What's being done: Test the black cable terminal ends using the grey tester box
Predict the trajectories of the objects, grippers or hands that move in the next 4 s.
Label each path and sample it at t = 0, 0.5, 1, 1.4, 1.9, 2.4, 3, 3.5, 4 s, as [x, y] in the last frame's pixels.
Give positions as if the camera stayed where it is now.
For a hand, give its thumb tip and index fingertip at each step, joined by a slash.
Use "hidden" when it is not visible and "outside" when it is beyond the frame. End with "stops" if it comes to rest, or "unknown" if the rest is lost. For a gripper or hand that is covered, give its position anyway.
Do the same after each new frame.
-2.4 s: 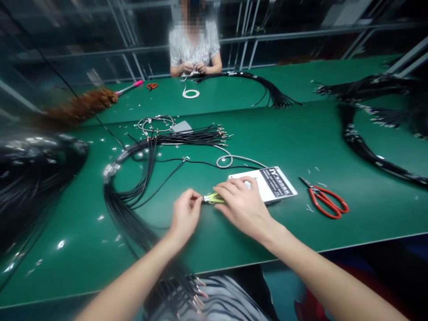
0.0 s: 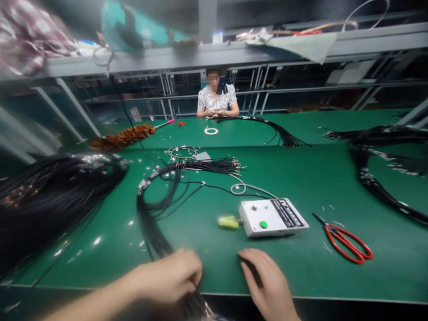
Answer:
black cable with terminal end: [175, 267] [168, 253] [169, 247] [171, 245] [170, 246] [169, 247] [172, 244] stops
left hand: [192, 289]/[196, 288] [213, 249]/[215, 253] [216, 243]/[217, 252] [217, 243]/[217, 252] [216, 243]/[217, 254] [213, 243]/[215, 255] stops
right hand: [246, 265]/[242, 255] [211, 292]/[201, 288] [219, 238]/[220, 243] [225, 234]/[220, 238] [223, 235]/[220, 240] [218, 238]/[217, 244] [221, 242]/[223, 243] [223, 246]/[223, 244] [221, 239]/[224, 251]

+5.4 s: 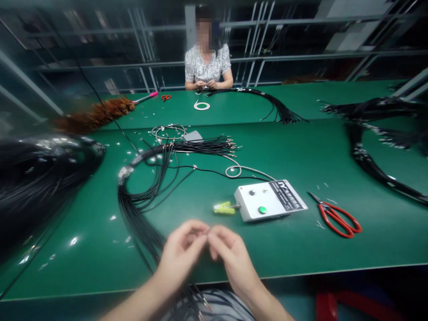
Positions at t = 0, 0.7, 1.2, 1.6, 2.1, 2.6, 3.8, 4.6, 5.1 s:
black cable with terminal end: [157, 244] [155, 248] [151, 244] [148, 245] [147, 247] [144, 244] [152, 246] [163, 235] [163, 230]
left hand: [209, 235]/[208, 231] [201, 240]/[208, 238] [193, 241]/[201, 222] [194, 243]/[200, 247] [190, 241]/[196, 234] [188, 230]/[189, 225] [206, 226]/[203, 228] [210, 232]/[216, 240] [207, 209]/[209, 215]
right hand: [207, 233]/[208, 242] [213, 233]/[215, 242] [206, 236]/[210, 244] [208, 241]/[207, 242] [200, 241]/[206, 248] [194, 230]/[196, 240] [210, 233]/[212, 240] [220, 231]/[220, 237] [225, 210]/[227, 208]

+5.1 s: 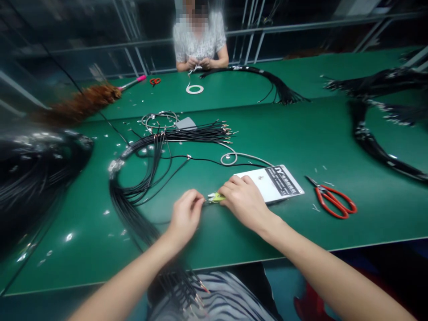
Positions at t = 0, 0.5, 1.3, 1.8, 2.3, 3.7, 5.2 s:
black cable with terminal end: [155, 223] [157, 220] [159, 224] [146, 205] [140, 184] [162, 199] [162, 199]
black cable with terminal end: hidden hidden hidden hidden hidden [154, 255] [147, 248]
left hand: [202, 199]/[204, 205] [204, 197]/[206, 204] [207, 199]/[206, 204] [193, 187]/[191, 183] [173, 151]/[171, 144] [208, 245]/[211, 251] [203, 231]/[203, 237]
right hand: [220, 199]/[223, 197] [220, 197]/[224, 197] [269, 214]/[264, 203] [258, 229]/[254, 219] [248, 231]/[242, 222] [225, 238]/[223, 243] [208, 233]/[208, 239]

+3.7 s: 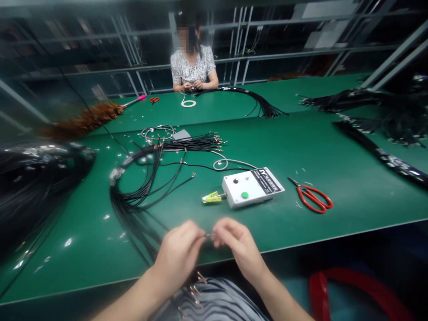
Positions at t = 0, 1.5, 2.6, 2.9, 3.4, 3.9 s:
black cable with terminal end: [152, 245] [147, 240] [143, 235] stops
left hand: [201, 237]/[204, 243] [197, 224]/[197, 230] [192, 217]/[188, 225] [191, 217]/[188, 223] [190, 218]/[189, 223] [198, 216]/[197, 216]
right hand: [216, 228]/[215, 234] [201, 224]/[202, 231] [202, 222]/[191, 220] [199, 220]/[199, 216] [187, 214]/[187, 219] [192, 217]/[195, 224]

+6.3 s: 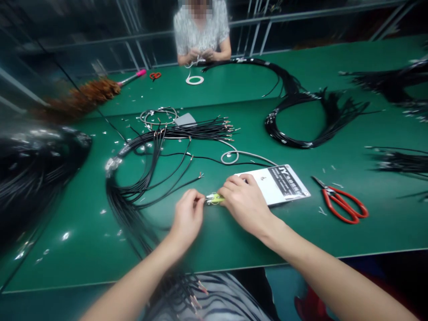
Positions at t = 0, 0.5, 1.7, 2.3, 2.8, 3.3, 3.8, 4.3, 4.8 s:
black cable with terminal end: [155, 227] [157, 226] [135, 194] [159, 185] stops
black cable with terminal end: hidden hidden hidden hidden [147, 252] [140, 247] [142, 239] [142, 241] [144, 244]
left hand: [202, 198]/[205, 204] [204, 198]/[206, 204] [175, 156]/[175, 160] [177, 199]/[179, 190] [175, 271]/[179, 277] [199, 234]/[203, 237] [199, 224]/[200, 232] [200, 226]/[201, 233] [202, 228]/[205, 233]
right hand: [220, 194]/[223, 198] [221, 196]/[221, 197] [247, 240]/[239, 233] [245, 237]/[238, 233] [242, 238]/[236, 234] [195, 282]/[183, 281] [207, 226]/[209, 226] [211, 227]/[211, 226] [218, 222]/[213, 221]

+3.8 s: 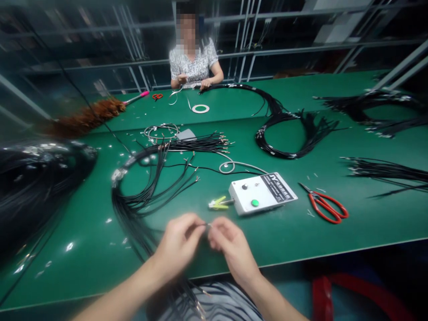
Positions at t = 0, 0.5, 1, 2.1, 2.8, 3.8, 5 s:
black cable with terminal end: [152, 241] [153, 243] [155, 245] [155, 240] [154, 238] [159, 234] [156, 237]
left hand: [203, 226]/[205, 234] [204, 228]/[205, 235] [207, 230]/[209, 235] [206, 233]/[211, 236] [203, 227]/[204, 225] [216, 230]/[218, 232] [204, 225]/[210, 233]
right hand: [211, 227]/[212, 228] [215, 227]/[214, 228] [221, 222]/[216, 223] [213, 231]/[216, 235] [212, 226]/[209, 231] [210, 231]/[215, 239] [217, 223]/[220, 231]

